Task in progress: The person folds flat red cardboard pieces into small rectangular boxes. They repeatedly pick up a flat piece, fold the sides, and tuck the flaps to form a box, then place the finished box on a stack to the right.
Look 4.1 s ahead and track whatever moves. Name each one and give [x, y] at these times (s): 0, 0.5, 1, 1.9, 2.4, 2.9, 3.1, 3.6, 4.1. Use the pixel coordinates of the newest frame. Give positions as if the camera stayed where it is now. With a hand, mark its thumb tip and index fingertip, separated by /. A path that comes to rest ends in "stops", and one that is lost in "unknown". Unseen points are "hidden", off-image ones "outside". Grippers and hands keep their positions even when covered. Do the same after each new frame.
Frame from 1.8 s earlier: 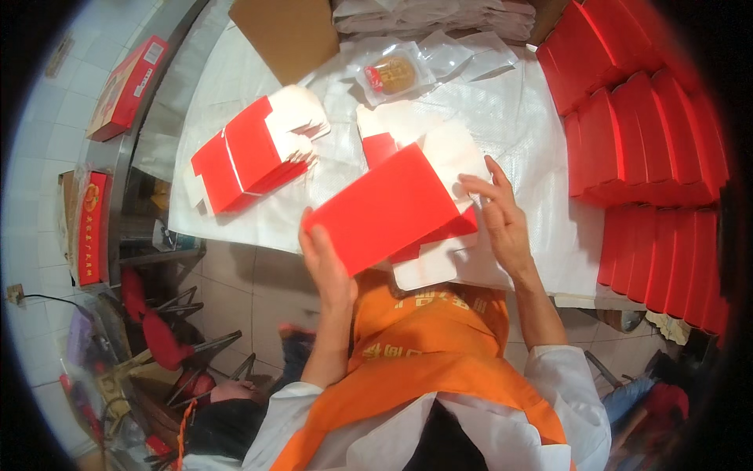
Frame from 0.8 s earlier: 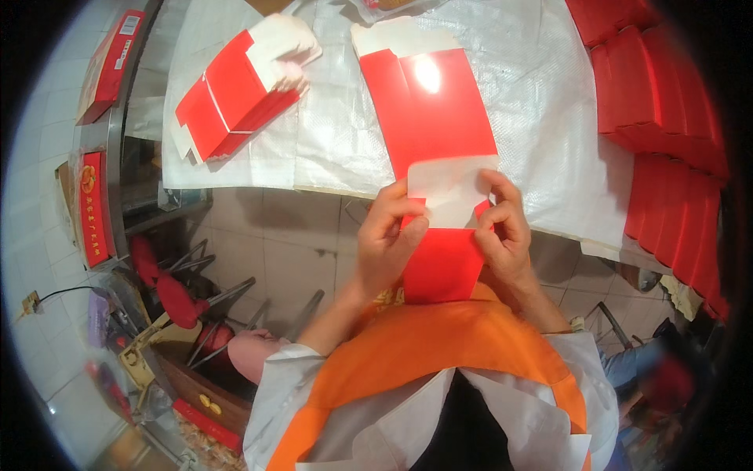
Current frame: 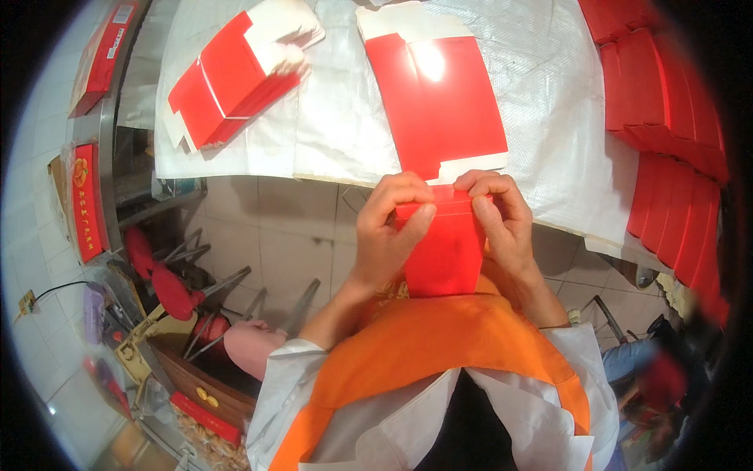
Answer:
red cardboard box: [444, 245] [446, 239] [582, 171] hidden hidden hidden hidden hidden hidden
red cardboard box: [435, 104] [435, 104] [435, 104] [430, 78] [430, 100] [428, 103] [432, 99] [418, 82] [440, 96]
left hand: [429, 209]/[426, 198] [417, 211]/[421, 209] [418, 130]/[437, 118] [427, 124]/[377, 92] [392, 112]/[384, 99] [389, 110]/[380, 100] [385, 105]/[387, 98] [359, 124]/[376, 109] [342, 134]/[350, 113]
right hand: [475, 201]/[471, 196] [475, 218]/[471, 211] [685, 206]/[681, 202] [436, 158]/[440, 111] [645, 51]/[634, 36] [656, 54]/[637, 28] [612, 83]/[595, 65] [505, 173]/[485, 158] [481, 200]/[452, 185]

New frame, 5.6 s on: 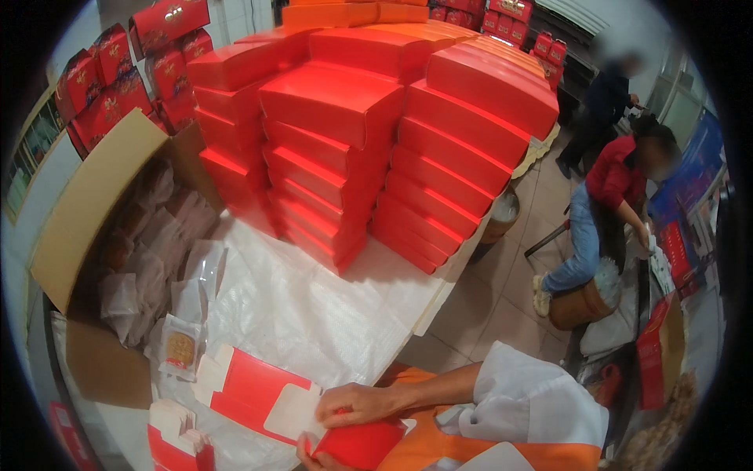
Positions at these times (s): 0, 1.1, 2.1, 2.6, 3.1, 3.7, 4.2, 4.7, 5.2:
red cardboard box: [356, 442] [334, 438] [221, 446] [222, 440] [230, 430] [238, 423] [314, 415] [312, 422] [331, 431]
translucent white plastic packet: [188, 300] hidden [186, 300] [189, 296] [242, 347] hidden hidden hidden hidden
left hand: [318, 434]/[301, 430] [319, 433]/[314, 428] [242, 465]/[231, 460] [240, 462]/[234, 458] [235, 456]/[235, 449] [246, 456]/[246, 442] [354, 440]/[333, 433] [352, 445]/[335, 438] [374, 452]/[347, 437]
right hand: [331, 426]/[320, 419] [334, 400]/[326, 402] [197, 281]/[202, 265] [205, 258]/[206, 262] [265, 292]/[267, 300] [290, 379]/[267, 359] [308, 360]/[285, 332] [310, 358]/[300, 353] [333, 395]/[319, 386]

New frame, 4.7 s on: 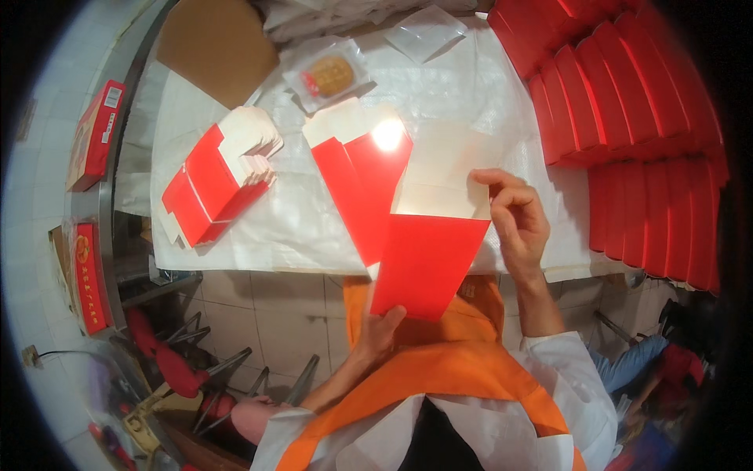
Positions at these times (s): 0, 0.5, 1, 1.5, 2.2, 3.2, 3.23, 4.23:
red cardboard box: [429, 261] [436, 287] [426, 321] [422, 310] [422, 314] hidden hidden hidden
left hand: [406, 305]/[394, 281] [409, 326]/[399, 288] [406, 291]/[410, 278] [414, 292]/[404, 275] [400, 289]/[398, 286] [384, 249]/[391, 244] [380, 248]/[386, 241] [334, 194]/[342, 182]
right hand: [497, 205]/[497, 192] [463, 253]/[461, 232] [456, 279]/[460, 284] [448, 281]/[458, 261] [447, 278]/[446, 285] unknown

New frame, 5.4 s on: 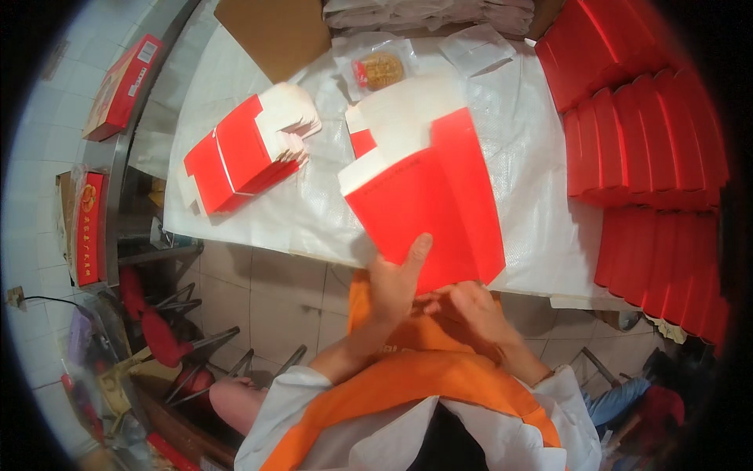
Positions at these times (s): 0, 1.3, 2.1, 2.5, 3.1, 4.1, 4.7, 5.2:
red cardboard box: [429, 212] [431, 298] [433, 300] [434, 301] [433, 299] [358, 225] [352, 199] [380, 208]
translucent white plastic packet: [476, 51] hidden hidden hidden hidden [472, 46] [501, 70] [465, 169]
left hand: [425, 239]/[418, 226] [422, 283]/[406, 261] [413, 270]/[417, 256] [417, 275]/[422, 262] [420, 277]/[419, 264] [303, 219]/[296, 206] [299, 218]/[295, 213] [315, 226]/[313, 214]
right hand: [447, 290]/[432, 299] [455, 268]/[455, 250] [461, 254]/[452, 251] [462, 255]/[452, 253] [470, 263]/[458, 254] [494, 54]/[509, 38] [551, 79]/[533, 65] [489, 162]/[480, 143]

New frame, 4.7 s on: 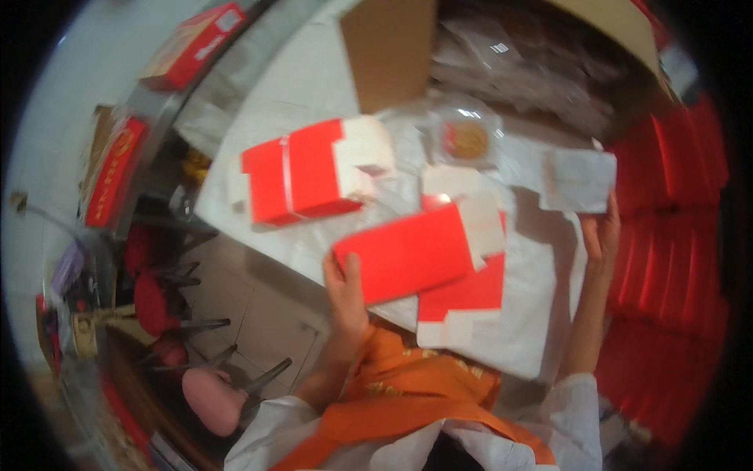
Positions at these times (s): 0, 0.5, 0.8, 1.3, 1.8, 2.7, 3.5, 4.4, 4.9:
red cardboard box: [404, 253] [426, 268] [429, 269] [463, 384] [447, 381] [446, 378] [512, 370] [590, 353] [590, 353]
red cardboard box: [465, 286] [465, 286] [465, 286] [465, 286] [465, 286] [465, 286] [465, 286] [465, 286] [461, 250]
translucent white plastic packet: [576, 180] [519, 263] hidden hidden hidden hidden hidden hidden hidden
left hand: [351, 257]/[343, 247] [367, 274]/[365, 258] [368, 281]/[370, 265] [439, 369]/[437, 328] [448, 357]/[444, 339] [447, 352]/[449, 345] [459, 321]/[470, 320] [426, 297]/[427, 285] [447, 272]/[426, 237]
right hand: [610, 195]/[599, 176] [541, 265]/[538, 244] [523, 310]/[531, 284] [492, 363]/[493, 345] [490, 357]/[489, 365] [486, 347]/[485, 345] [566, 377]/[579, 372] [555, 407]/[553, 401] [449, 315]/[470, 280]

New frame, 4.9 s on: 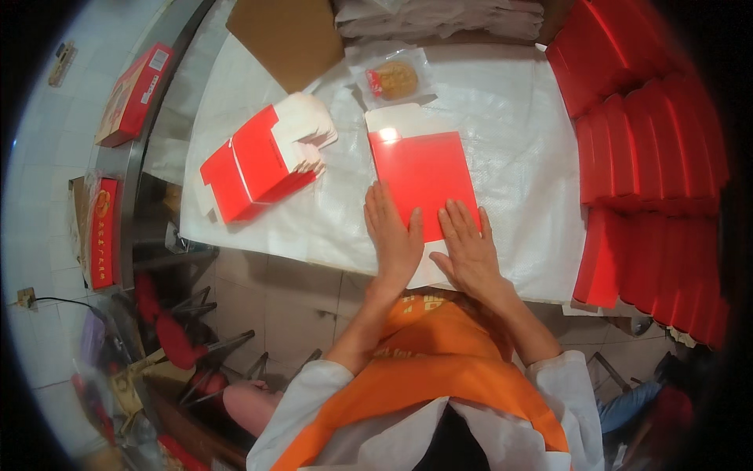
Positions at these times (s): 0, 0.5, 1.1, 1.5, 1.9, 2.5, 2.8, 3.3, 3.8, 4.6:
red cardboard box: [424, 186] [422, 187] [454, 252] [442, 242] [464, 301] [454, 309] [455, 313] [453, 308] [439, 308] [348, 202]
mooncake in clear wrapper: [392, 80] [392, 80] [392, 80] [392, 80] [392, 80] [392, 80] [392, 80] [392, 80] [392, 80] [445, 60]
left hand: [417, 212]/[384, 183] [382, 206]/[402, 192] [454, 267]/[437, 237] [437, 260]/[424, 243] [464, 313]/[431, 258] [440, 293]/[432, 283] [448, 279]/[446, 268] [437, 277]/[452, 266] [451, 292]/[424, 278] [294, 224]/[301, 213]
right hand: [435, 255]/[444, 213] [491, 270]/[478, 260] [471, 301]/[473, 272] [452, 331]/[440, 327] [488, 270]/[491, 237] [474, 277]/[489, 250] [476, 271]/[478, 260] [481, 265]/[476, 262] [465, 278]/[452, 287] [455, 66]/[451, 65]

